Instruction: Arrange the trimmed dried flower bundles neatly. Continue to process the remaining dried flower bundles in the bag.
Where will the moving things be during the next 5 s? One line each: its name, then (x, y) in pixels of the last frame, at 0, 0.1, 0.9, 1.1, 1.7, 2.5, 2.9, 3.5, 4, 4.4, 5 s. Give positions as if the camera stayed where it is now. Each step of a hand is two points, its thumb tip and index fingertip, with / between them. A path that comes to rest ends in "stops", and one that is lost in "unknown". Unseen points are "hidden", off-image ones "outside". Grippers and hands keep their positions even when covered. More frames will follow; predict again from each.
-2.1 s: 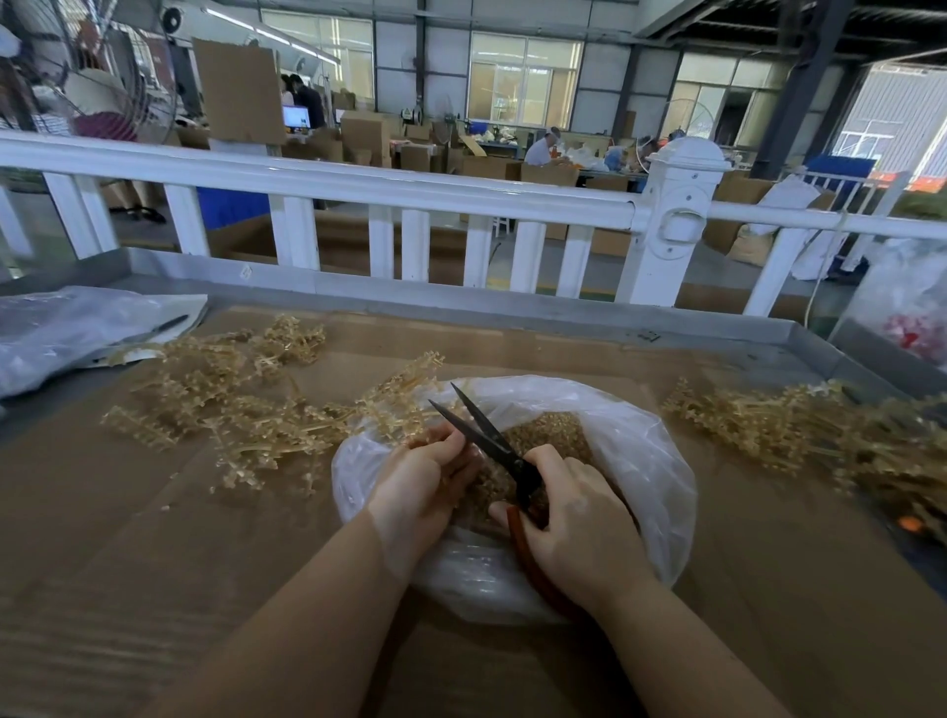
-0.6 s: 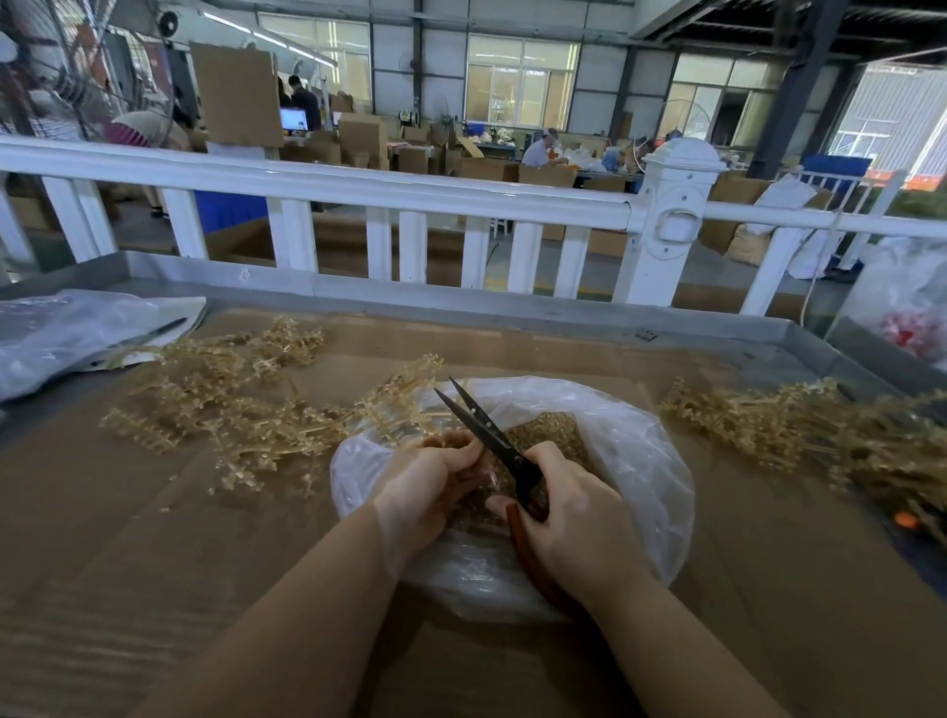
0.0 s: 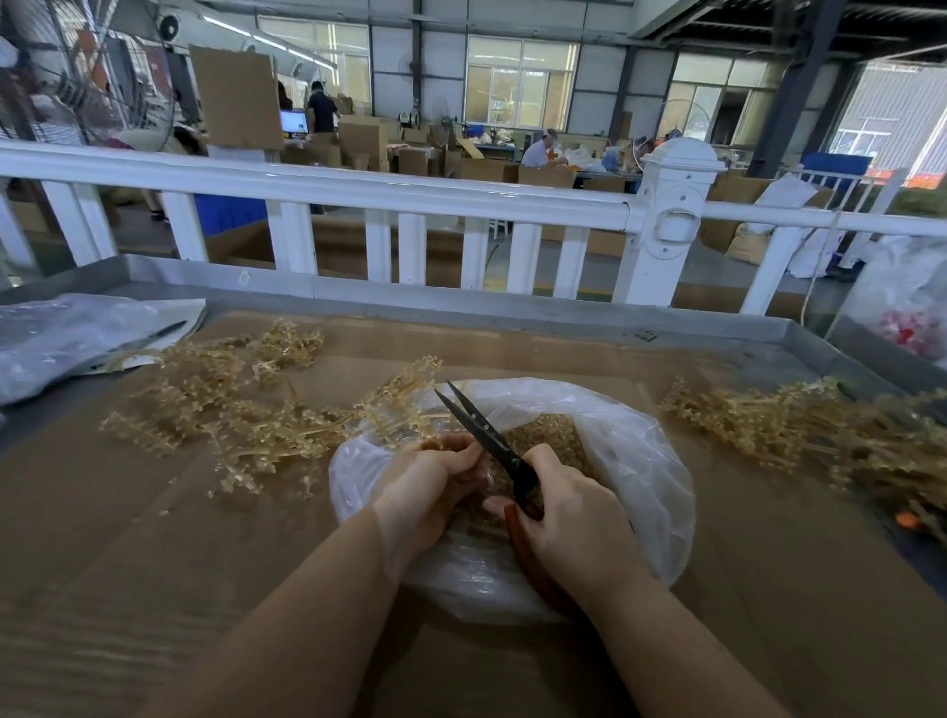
black scissors with red-brown handles: (519, 471) (519, 471) (533, 461) (532, 461) (535, 460) (524, 467) stops
dried flower sprig: (468, 452) (468, 452) (440, 421) (439, 414) (445, 408) (472, 403) (458, 399) (441, 400) (431, 393) stops
left hand: (485, 454)/(490, 446) (485, 453)/(491, 445) (475, 450)/(462, 433) (466, 438)/(447, 435) (462, 426)/(468, 420) (470, 430)/(464, 425) (467, 430)/(461, 422) (466, 432)/(453, 431) (457, 426)/(452, 422) stops
right hand: (484, 495)/(513, 469) (483, 495)/(512, 469) (497, 491)/(526, 468) (498, 492)/(526, 466) (503, 489)/(528, 461) (491, 501)/(514, 468) (490, 500)/(516, 470) (485, 508)/(509, 471) stops

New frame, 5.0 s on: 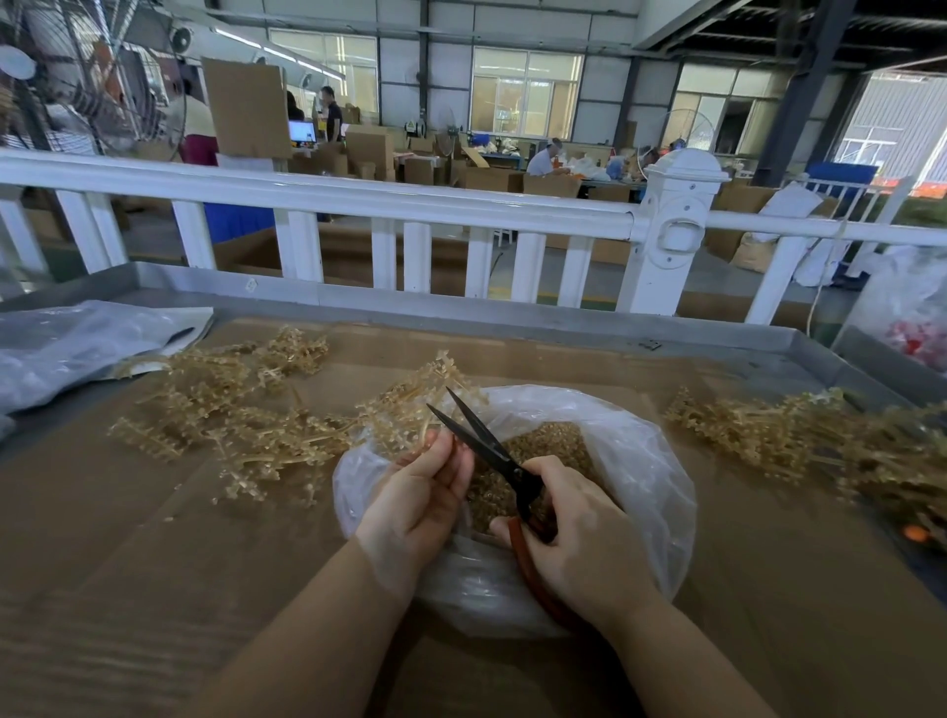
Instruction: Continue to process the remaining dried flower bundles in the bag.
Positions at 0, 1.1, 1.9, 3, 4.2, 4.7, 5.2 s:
dried flower sprig: (428, 403) (427, 408) (435, 415) (440, 422) (448, 426) stops

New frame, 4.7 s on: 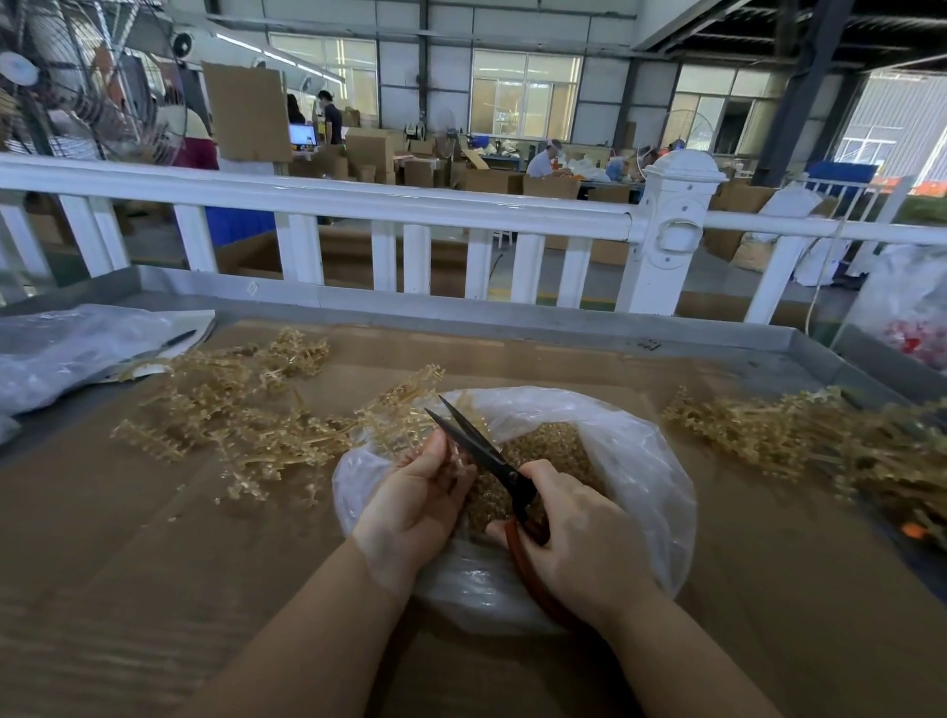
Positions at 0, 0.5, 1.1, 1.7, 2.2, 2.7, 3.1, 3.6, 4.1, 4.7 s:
dried flower sprig: (447, 429) (448, 429) (466, 433) (454, 431) (464, 439) (458, 437) (455, 435) (456, 440) (450, 438) (442, 429)
left hand: (448, 432)/(460, 432) (454, 435)/(462, 433) (463, 438)/(466, 437) (449, 436)/(455, 434) (458, 444)/(464, 437) (462, 442)/(459, 441) (462, 441)/(460, 443) (459, 444)/(454, 445) (469, 445)/(476, 430) (459, 436)/(453, 436)

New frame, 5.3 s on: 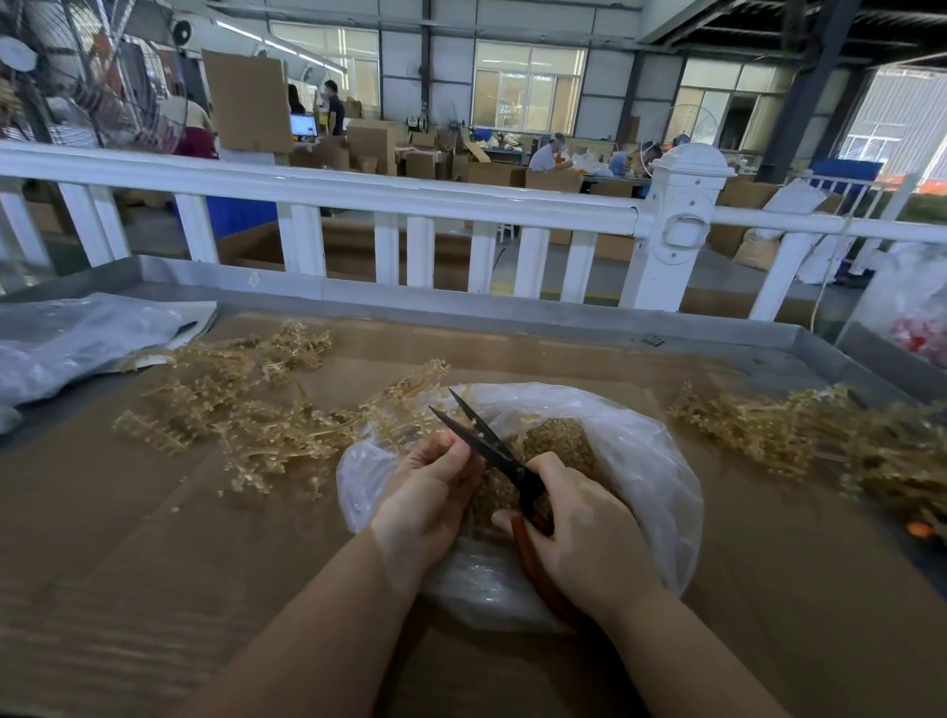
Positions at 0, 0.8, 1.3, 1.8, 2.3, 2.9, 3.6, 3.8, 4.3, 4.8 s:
dried flower sprig: (471, 438) (453, 429) (455, 428) (480, 418) (454, 401) (440, 408) (449, 411) (444, 415) (444, 410) (452, 417)
left hand: (473, 445)/(464, 444) (473, 441)/(472, 437) (468, 453)/(475, 430) (480, 439)/(490, 424) (465, 432)/(466, 415) (449, 421)/(450, 418) (464, 423)/(465, 424) (453, 430)/(456, 417) (459, 433)/(456, 430) (457, 438)/(458, 436)
right hand: (489, 510)/(515, 477) (499, 496)/(526, 475) (502, 501)/(529, 475) (507, 500)/(531, 466) (507, 495)/(531, 466) (499, 503)/(525, 474) (501, 500)/(524, 465) (508, 492)/(534, 470) (497, 512)/(524, 475) (490, 523)/(512, 474)

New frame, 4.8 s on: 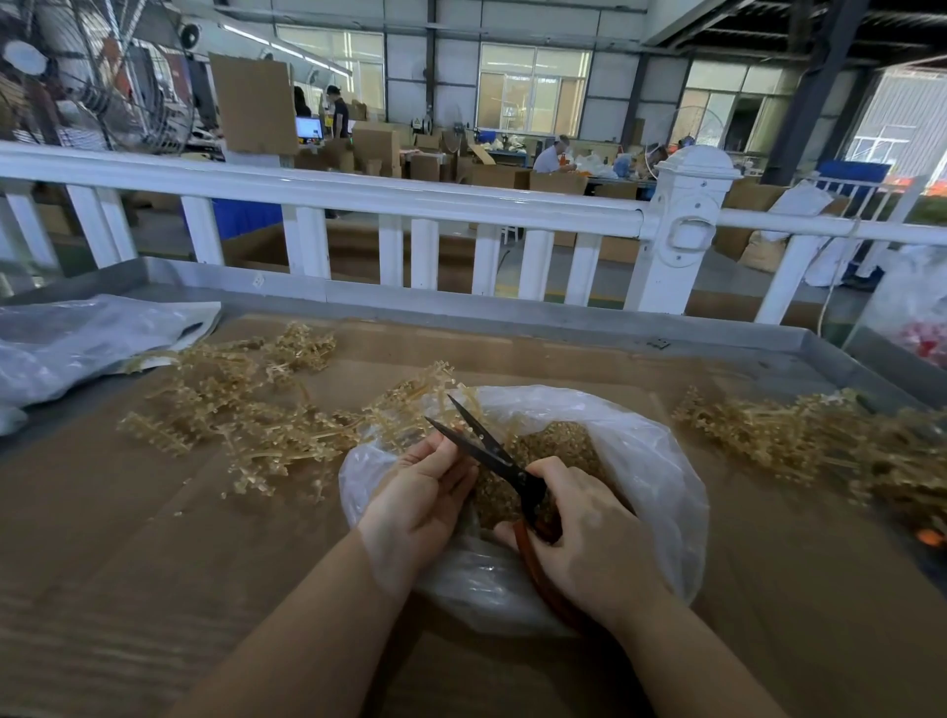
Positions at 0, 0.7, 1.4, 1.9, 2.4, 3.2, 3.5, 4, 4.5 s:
dried flower sprig: (456, 420) (455, 424) (453, 424) (453, 425) (453, 427) (467, 435) (466, 435) (473, 436) (474, 436)
left hand: (461, 442)/(462, 440) (468, 447)/(473, 444) (461, 451)/(470, 443) (461, 451)/(472, 440) (460, 445)/(472, 439) (474, 466)/(469, 447) (472, 462)/(468, 437) (480, 467)/(473, 450) (463, 447)/(469, 437)
right hand: (493, 529)/(516, 479) (490, 524)/(516, 482) (492, 527)/(516, 482) (492, 529)/(516, 474) (490, 514)/(515, 478) (488, 536)/(513, 484) (490, 535)/(512, 485) (484, 527)/(516, 495) (489, 528)/(521, 499)

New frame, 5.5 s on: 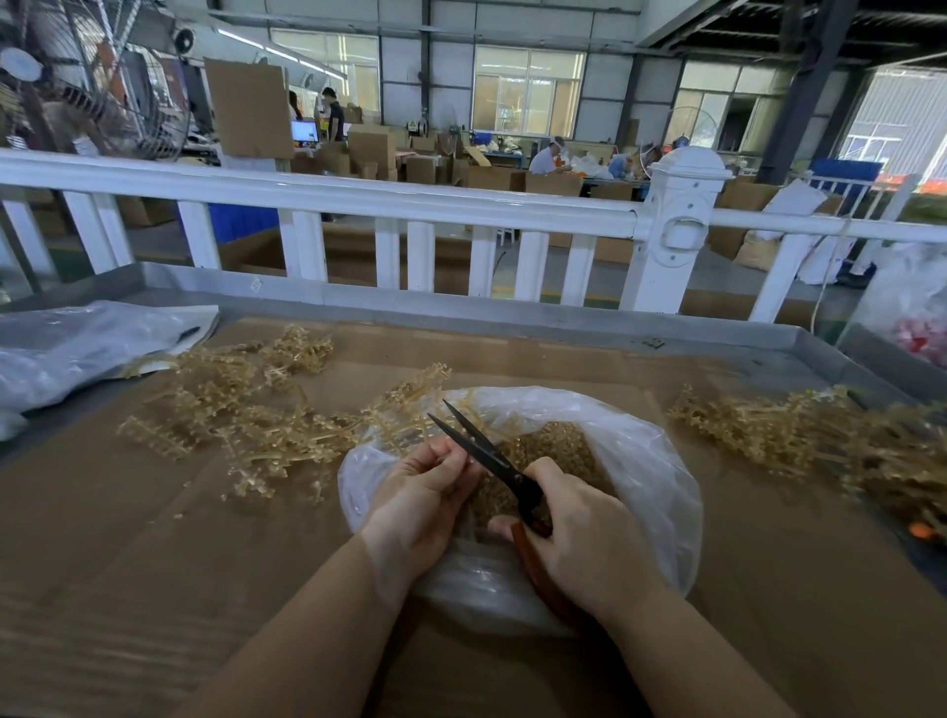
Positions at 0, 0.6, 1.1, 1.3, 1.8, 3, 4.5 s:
left hand: (468, 456)/(460, 452) (470, 454)/(464, 437) (460, 442)/(464, 441) (464, 446)/(466, 441) (461, 448)/(463, 430) (459, 445)/(463, 431) (478, 459)/(475, 466)
right hand: (487, 521)/(517, 488) (494, 511)/(522, 482) (497, 510)/(522, 478) (496, 518)/(523, 486) (494, 518)/(518, 477) (495, 511)/(518, 469) (493, 517)/(517, 482)

